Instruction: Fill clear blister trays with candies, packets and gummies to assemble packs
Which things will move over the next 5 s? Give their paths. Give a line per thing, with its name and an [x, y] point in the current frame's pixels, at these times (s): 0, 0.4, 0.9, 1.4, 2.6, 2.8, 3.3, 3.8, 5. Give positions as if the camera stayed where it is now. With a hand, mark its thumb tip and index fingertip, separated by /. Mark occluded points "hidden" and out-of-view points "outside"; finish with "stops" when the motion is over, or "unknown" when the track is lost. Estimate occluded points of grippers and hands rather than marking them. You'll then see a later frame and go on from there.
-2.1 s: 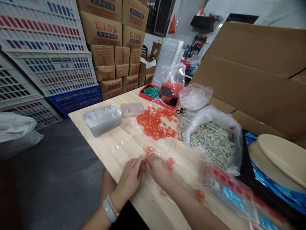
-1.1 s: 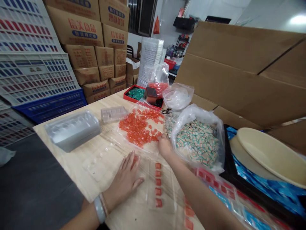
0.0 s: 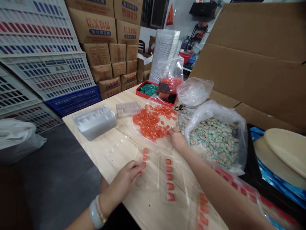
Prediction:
clear five-pocket gummy tray: [143, 165] [143, 165] [143, 165] [143, 165] [142, 165] [152, 175] [155, 178] stops
small orange gummy: hidden [167, 144] [164, 161] [160, 177] hidden hidden hidden hidden hidden
few orange gummies: hidden hidden hidden hidden hidden hidden [172, 132] [162, 136] [124, 162]
left hand: [141, 173]/[147, 171] [144, 176]/[150, 174] [165, 157]/[166, 155] [157, 143]/[158, 137] [146, 185]/[149, 168] [157, 200]/[163, 179] [167, 131]/[167, 131] [162, 138]/[165, 134] [122, 165]/[125, 162]
right hand: [171, 136]/[168, 135] [168, 149]/[166, 147] [165, 165]/[163, 163] [158, 182]/[156, 178] [163, 161]/[160, 156] [177, 135]/[173, 132] [175, 132]/[174, 132] [166, 139]/[163, 134] [132, 143]/[130, 146]

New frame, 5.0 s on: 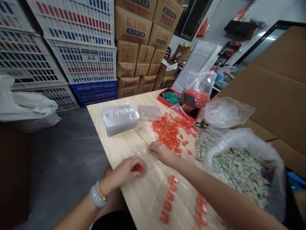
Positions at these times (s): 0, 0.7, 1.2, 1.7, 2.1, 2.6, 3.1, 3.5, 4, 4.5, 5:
clear five-pocket gummy tray: [140, 158] [143, 162] [145, 162] [145, 164] [145, 164] [145, 164] [145, 164] [145, 164] [145, 164] [145, 164] [143, 170]
few orange gummies: [139, 169] [150, 159] [149, 162] [153, 161] [156, 160] [156, 160] [156, 160] [156, 160] [156, 160] hidden hidden
small orange gummy: hidden hidden hidden [183, 156] [188, 154] [189, 163] [200, 173] [214, 180] [181, 172] [146, 165] hidden
small orange gummy: hidden hidden hidden hidden hidden hidden hidden hidden [163, 142] [139, 162] [144, 172]
left hand: [139, 173]/[143, 171] [148, 163]/[151, 163] [150, 164]/[152, 162] [181, 160]/[181, 160] [186, 156]/[191, 153] [188, 164]/[193, 163] [198, 174]/[204, 178] [197, 154]/[202, 157] [167, 148]/[166, 146] [142, 164]/[141, 162] [147, 174]/[146, 173]
right hand: [151, 151]/[149, 154] [156, 161]/[151, 158] [156, 163]/[151, 160] [188, 154]/[183, 150] [187, 156]/[183, 153] [195, 165]/[190, 163] [208, 174]/[201, 175] [216, 179]/[211, 179] [181, 174]/[180, 170] [148, 166]/[146, 167] [149, 175]/[144, 169]

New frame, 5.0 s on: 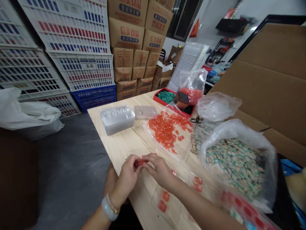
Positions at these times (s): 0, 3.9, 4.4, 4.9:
clear five-pocket gummy tray: [140, 162] [145, 160] stops
left hand: [143, 164]/[142, 164] [136, 168]/[139, 162] [136, 170]/[137, 165] [170, 214]/[173, 209]

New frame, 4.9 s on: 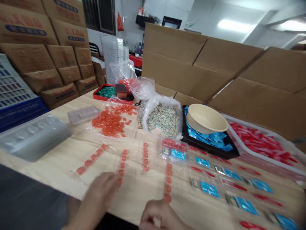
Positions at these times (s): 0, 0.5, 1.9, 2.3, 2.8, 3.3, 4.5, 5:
clear five-pocket gummy tray: [168, 181] [170, 188] [199, 180] [185, 193] stops
clear five-pocket gummy tray: [146, 157] [146, 157] [146, 158] [150, 173] [213, 153] [201, 154] stops
clear five-pocket gummy tray: [122, 167] [122, 167] [122, 167] [122, 167] [122, 167] [122, 167] [192, 179] outside
clear five-pocket gummy tray: [93, 159] [93, 159] [93, 159] [93, 159] [93, 159] [93, 159] [93, 159] [149, 176]
blister tray with blue packet: [205, 184] [205, 184] [201, 189] [187, 202] stops
left hand: [117, 183]/[120, 178] [167, 213]/[172, 211] [160, 181]/[160, 178] [155, 195]/[158, 187] [207, 161]/[206, 152] [206, 169]/[204, 158] unknown
right hand: [152, 214]/[150, 220] [176, 221]/[176, 204] [207, 203]/[202, 189] [161, 187]/[156, 180] [235, 162]/[233, 162] [207, 158]/[203, 152] [227, 209]/[221, 204] outside

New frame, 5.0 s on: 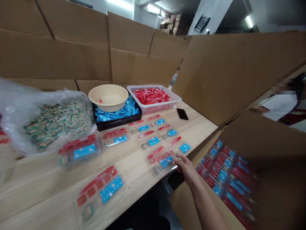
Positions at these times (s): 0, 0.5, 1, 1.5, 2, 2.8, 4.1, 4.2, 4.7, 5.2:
clear five-pocket gummy tray: [56, 208] [124, 165] [145, 140] [147, 140] [148, 141] [151, 132] [144, 135] [143, 136] [96, 189] [143, 168]
blister tray with blue packet: [102, 193] [102, 193] [102, 193] [102, 193] [102, 193] [102, 193] [102, 193] [102, 193] [102, 200] [145, 179]
blister tray with blue packet: [150, 141] [150, 141] [150, 141] [150, 141] [150, 141] [150, 141] [148, 139] [147, 140] [101, 195] [144, 175]
right hand: [174, 158]/[175, 155] [160, 151]/[161, 140] [155, 134]/[156, 131] [155, 134]/[157, 133] [155, 134]/[157, 134] [157, 123]/[159, 114] unknown

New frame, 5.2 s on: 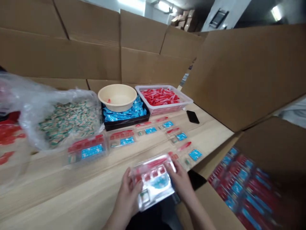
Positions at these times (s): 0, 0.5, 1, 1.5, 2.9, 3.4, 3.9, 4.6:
clear five-pocket gummy tray: [121, 135] [121, 135] [121, 135] [128, 146] hidden hidden hidden hidden
clear five-pocket gummy tray: [151, 175] [164, 161] [154, 165] [162, 146] [124, 130] [119, 132] [101, 142] hidden
blister tray with blue packet: [153, 186] [166, 171] [155, 173] [164, 157] [126, 135] [119, 141] hidden hidden
blister tray with blue packet: [122, 139] [122, 139] [122, 139] [129, 150] hidden hidden hidden hidden
blister tray with blue packet: [172, 161] [166, 173] [155, 175] [164, 159] [126, 137] [119, 143] hidden hidden
blister tray with blue packet: [153, 182] [166, 167] [155, 169] [163, 153] [126, 133] [120, 136] [102, 144] hidden
blister tray with blue packet: [147, 129] [147, 129] [147, 129] [147, 129] [152, 135] hidden hidden hidden
left hand: [142, 178]/[136, 169] [161, 163]/[159, 160] [141, 163]/[134, 157] [141, 167]/[135, 152] [127, 139]/[136, 131] [105, 152]/[108, 137] unknown
right hand: [165, 162]/[164, 157] [174, 155]/[173, 159] [164, 158]/[161, 155] [169, 148]/[167, 147] [151, 143]/[149, 138] unknown

